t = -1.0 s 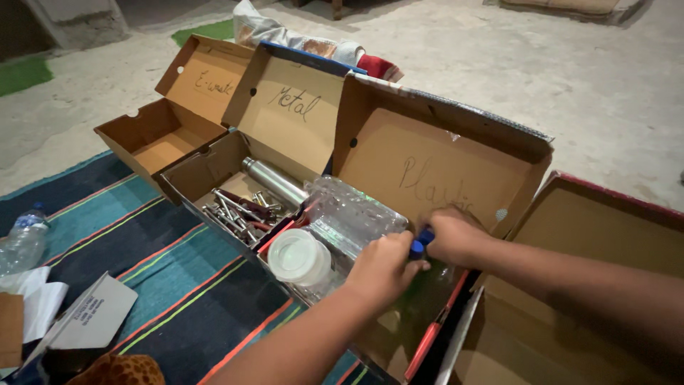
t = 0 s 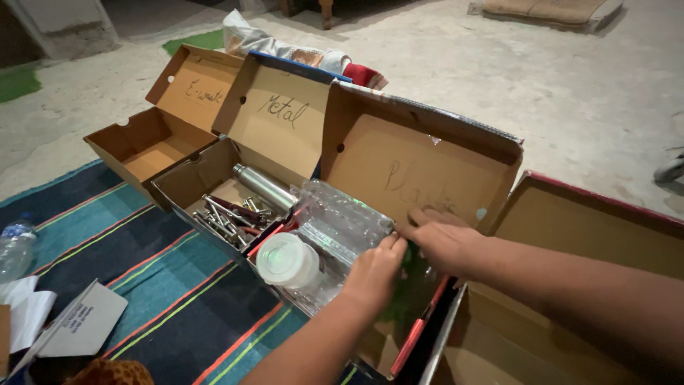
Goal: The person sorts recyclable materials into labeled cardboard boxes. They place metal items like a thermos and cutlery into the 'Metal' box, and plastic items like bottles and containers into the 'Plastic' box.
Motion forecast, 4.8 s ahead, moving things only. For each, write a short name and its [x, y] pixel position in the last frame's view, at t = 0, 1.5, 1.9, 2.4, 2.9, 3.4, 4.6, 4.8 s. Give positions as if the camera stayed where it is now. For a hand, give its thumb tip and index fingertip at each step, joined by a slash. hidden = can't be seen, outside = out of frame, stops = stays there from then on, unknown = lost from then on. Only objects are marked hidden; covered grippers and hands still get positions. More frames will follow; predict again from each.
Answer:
green plastic bottle with blue cap: [402, 291] [373, 281] stops
dark green plastic bottle with blue cap: [417, 273] [386, 253] stops
clear bottle with blue label: [15, 247] [15, 247] [15, 247] [15, 247] [15, 247] [15, 247] outside [6, 240]
left hand: [399, 268]/[402, 246] [236, 218]/[221, 150] [116, 219]/[58, 148] outside outside outside outside outside
right hand: [424, 256]/[393, 226] [302, 191]/[268, 151] [224, 183]/[185, 138] [106, 201]/[56, 148] [37, 239]/outside outside outside outside

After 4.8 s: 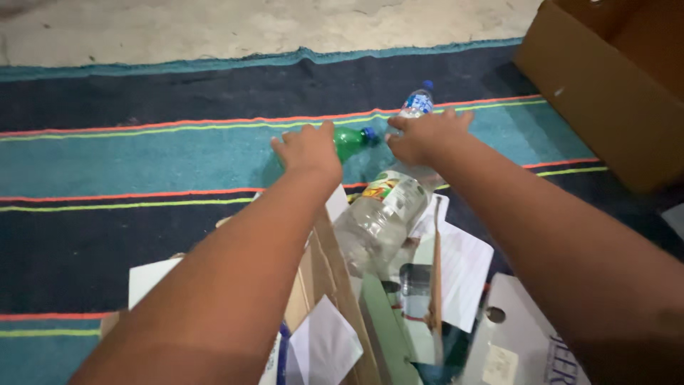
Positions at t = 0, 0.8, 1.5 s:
small green bottle with blue cap: [336, 144] [446, 46] hidden
clear bottle with blue label: [415, 123] [542, 29] outside
left hand: [327, 153]/[326, 130] [457, 99]/outside unknown
right hand: [388, 140]/[391, 122] [522, 115]/[563, 73] outside

